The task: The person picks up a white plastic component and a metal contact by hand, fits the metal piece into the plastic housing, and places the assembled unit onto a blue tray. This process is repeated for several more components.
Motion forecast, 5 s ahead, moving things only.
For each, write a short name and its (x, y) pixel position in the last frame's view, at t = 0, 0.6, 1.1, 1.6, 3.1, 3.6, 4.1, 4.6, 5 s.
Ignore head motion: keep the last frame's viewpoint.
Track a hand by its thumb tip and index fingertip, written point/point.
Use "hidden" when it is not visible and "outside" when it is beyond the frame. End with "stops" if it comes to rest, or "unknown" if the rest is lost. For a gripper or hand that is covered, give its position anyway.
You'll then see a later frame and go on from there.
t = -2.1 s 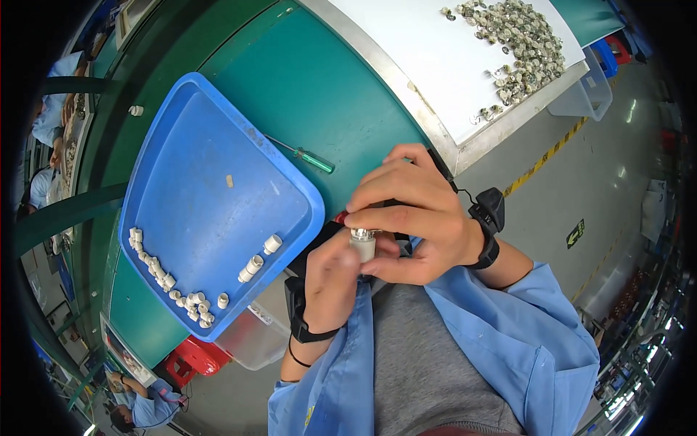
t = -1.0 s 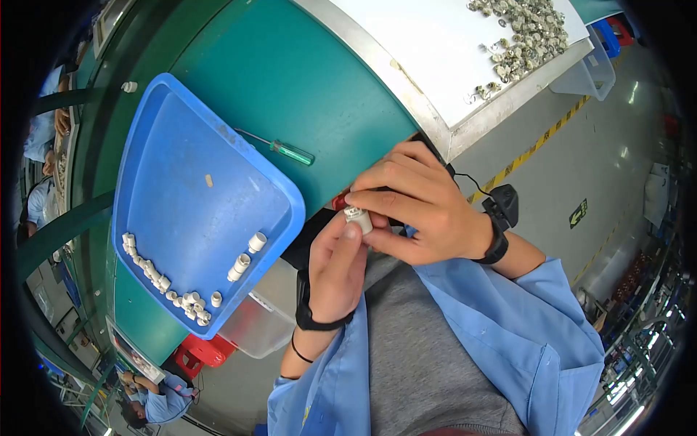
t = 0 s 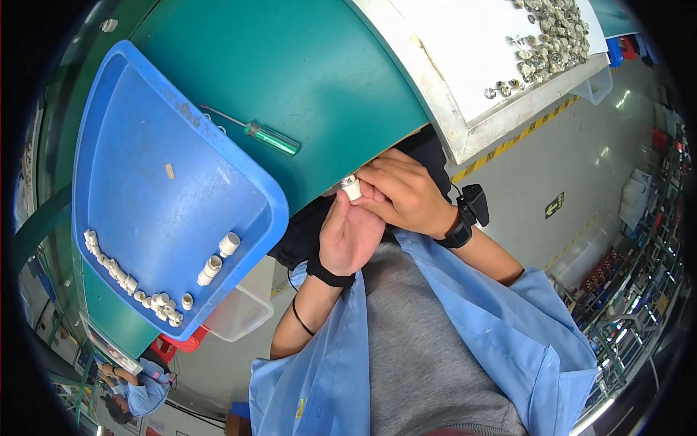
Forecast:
white plastic housing: hidden hidden hidden hidden (114, 215) (113, 207) (311, 248) (340, 280) (355, 281)
metal contact piece: hidden hidden hidden hidden (436, 72) (388, 163) (361, 263) (374, 293) (385, 292)
left hand: (335, 190)/(368, 193) (350, 201)/(377, 195) unknown
right hand: (357, 197)/(358, 171) (361, 207)/(361, 182) (455, 170)/(465, 132) (541, 136)/(550, 112) (446, 92)/(426, 46) (399, 175)/(376, 145) (363, 267)/(377, 262) (383, 293)/(390, 280) (399, 302)/(399, 295)

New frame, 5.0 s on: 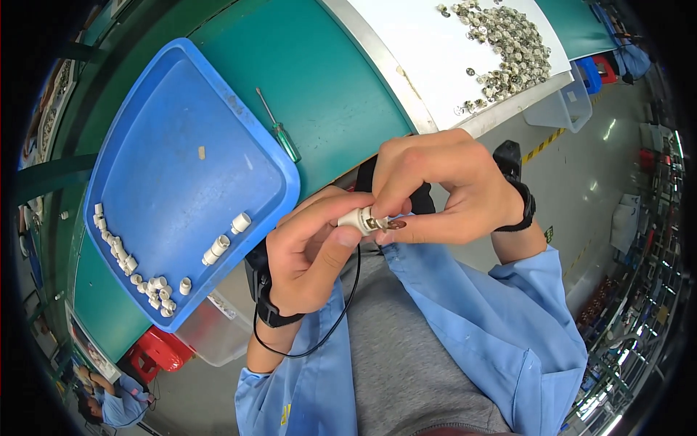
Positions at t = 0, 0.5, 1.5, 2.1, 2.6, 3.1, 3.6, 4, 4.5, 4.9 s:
white plastic housing: (353, 222) (359, 228) (356, 218) (363, 212) (351, 203) (352, 193) (353, 199) (351, 199) (353, 202) (355, 213)
metal contact piece: (377, 223) (381, 229) (369, 209) (362, 202) (347, 194) (349, 184) (349, 190) (349, 190) (348, 193) (363, 204)
left hand: (356, 234)/(369, 199) (359, 238)/(364, 203) (363, 230)/(357, 193) (356, 207)/(372, 204) (349, 196)/(370, 202) (346, 188)/(368, 188) (344, 189)/(365, 189) (348, 193)/(365, 189) (345, 189)/(366, 183) (356, 211)/(372, 208)
right hand: (388, 239)/(387, 220) (392, 237)/(390, 222) (390, 217)/(378, 205) (370, 215)/(370, 196) (358, 207)/(353, 185) (354, 201)/(351, 179) (350, 205)/(355, 189) (351, 206)/(364, 192) (351, 205)/(354, 185) (361, 222)/(361, 195)

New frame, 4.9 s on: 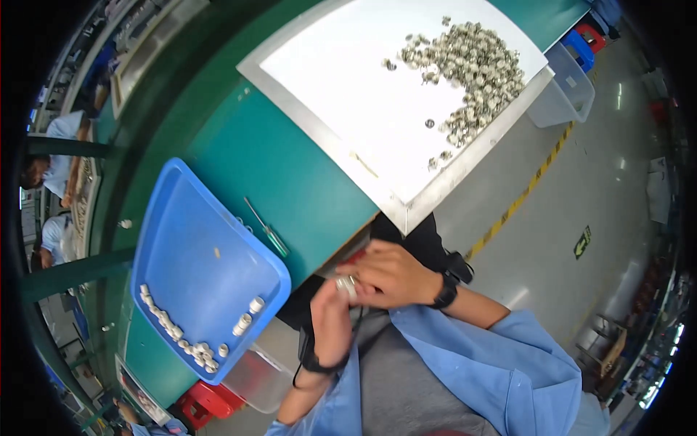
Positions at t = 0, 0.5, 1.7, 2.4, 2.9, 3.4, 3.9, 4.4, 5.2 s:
white plastic housing: (345, 288) (250, 23) (238, 30) hidden hidden hidden hidden hidden hidden
metal contact piece: (351, 280) (259, 17) (240, 24) hidden hidden hidden hidden hidden hidden
white plastic housing: hidden hidden (154, 307) (206, 312) (299, 311) (306, 308) (303, 326) (304, 329) (305, 333)
metal contact piece: hidden hidden (366, 164) (307, 256) (322, 298) (325, 306) (327, 311) (338, 323) (340, 308)
left hand: (340, 291)/(356, 284) (251, 34)/(254, 31) (153, 302)/(146, 298) (185, 287)/(181, 274) (313, 300)/(322, 293) (312, 302)/(325, 288) (323, 311)/(317, 301) (333, 321)/(324, 322) (324, 321)/(319, 318)
right hand: (352, 294)/(349, 272) (454, 121)/(456, 102) (373, 168)/(365, 152) (314, 258)/(293, 243) (324, 291)/(315, 292) (333, 298)/(318, 300) (329, 318)/(321, 309) (330, 330)/(320, 316) (347, 309)/(334, 300)

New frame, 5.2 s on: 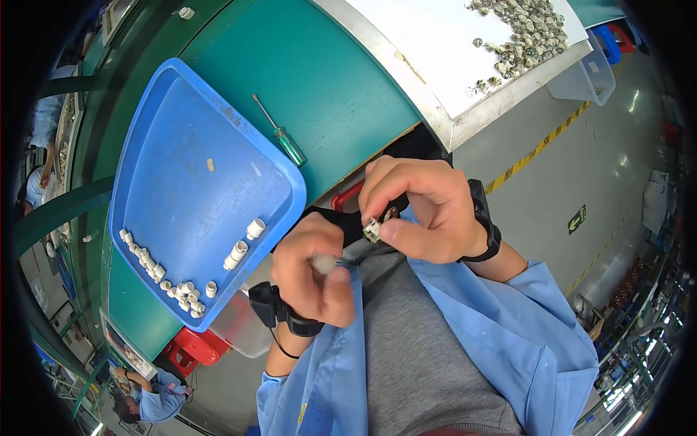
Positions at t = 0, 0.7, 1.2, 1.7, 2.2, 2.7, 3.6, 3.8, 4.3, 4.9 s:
white plastic housing: (323, 264) (332, 212) (340, 223) (358, 251) (361, 248) (355, 234) (377, 246) (372, 247) (374, 236) (359, 197)
metal contact piece: (376, 229) (355, 207) (353, 226) (370, 253) (376, 250) (365, 231) (373, 229) (368, 234) (369, 227) (352, 190)
left hand: (347, 248)/(345, 243) (344, 213)/(324, 199) (344, 224)/(332, 213) (363, 249)/(351, 259) (366, 253)/(362, 260) (357, 241)/(354, 243) (364, 256)/(364, 234) (366, 251)/(392, 248) (373, 239)/(392, 235) (353, 198)/(379, 198)
right hand: (384, 230)/(370, 217) (366, 210)/(358, 197) (362, 226)/(359, 215) (379, 249)/(376, 240) (380, 251)/(382, 245) (377, 253)/(367, 224) (377, 245)/(373, 217) (378, 247)/(373, 226) (379, 238)/(375, 221) (370, 209)/(363, 187)

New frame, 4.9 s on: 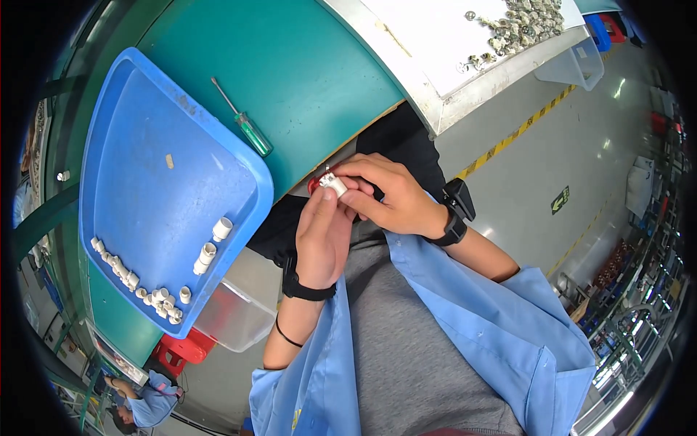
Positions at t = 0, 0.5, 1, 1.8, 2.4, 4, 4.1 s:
white plastic housing: (335, 186) (336, 178) (340, 177) (342, 181) (341, 181) (306, 195) (305, 195)
metal contact piece: (327, 179) (327, 170) (334, 171) (335, 174) (334, 174) (294, 193) (292, 192)
left hand: (328, 189)/(358, 187) (324, 178)/(349, 179) (329, 178)/(355, 179) (332, 180)/(358, 179) (330, 181)/(357, 179) (302, 204)/(325, 190) (296, 204)/(320, 189)
right hand: (347, 199)/(339, 174) (338, 189)/(333, 161) (337, 191)/(337, 162) (337, 193)/(335, 165) (336, 194)/(334, 161) (317, 209)/(300, 186) (313, 209)/(295, 186)

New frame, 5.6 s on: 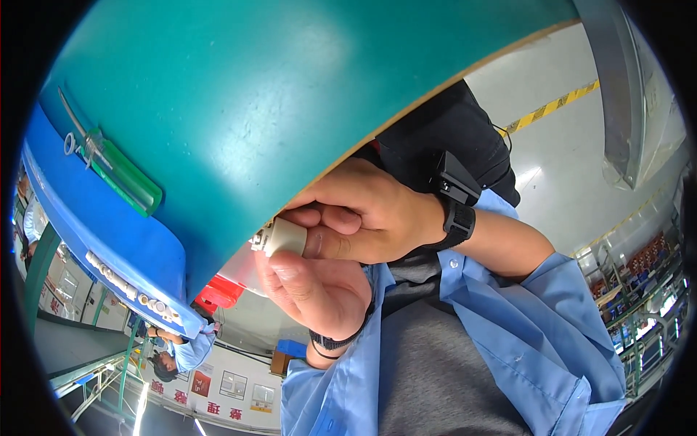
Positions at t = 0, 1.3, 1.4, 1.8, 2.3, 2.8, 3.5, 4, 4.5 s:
white plastic housing: (285, 238) (416, 373) (433, 381) (487, 407) hidden hidden hidden hidden hidden
metal contact piece: (261, 238) (390, 355) (412, 368) (506, 405) hidden hidden hidden hidden hidden
left hand: (259, 270)/(296, 210) (404, 406)/(434, 322) (424, 395)/(451, 341) (486, 411)/(494, 398) unknown
right hand: (300, 262)/(262, 214) (406, 365)/(399, 380) (425, 373)/(429, 396) (509, 365)/(529, 414) unknown

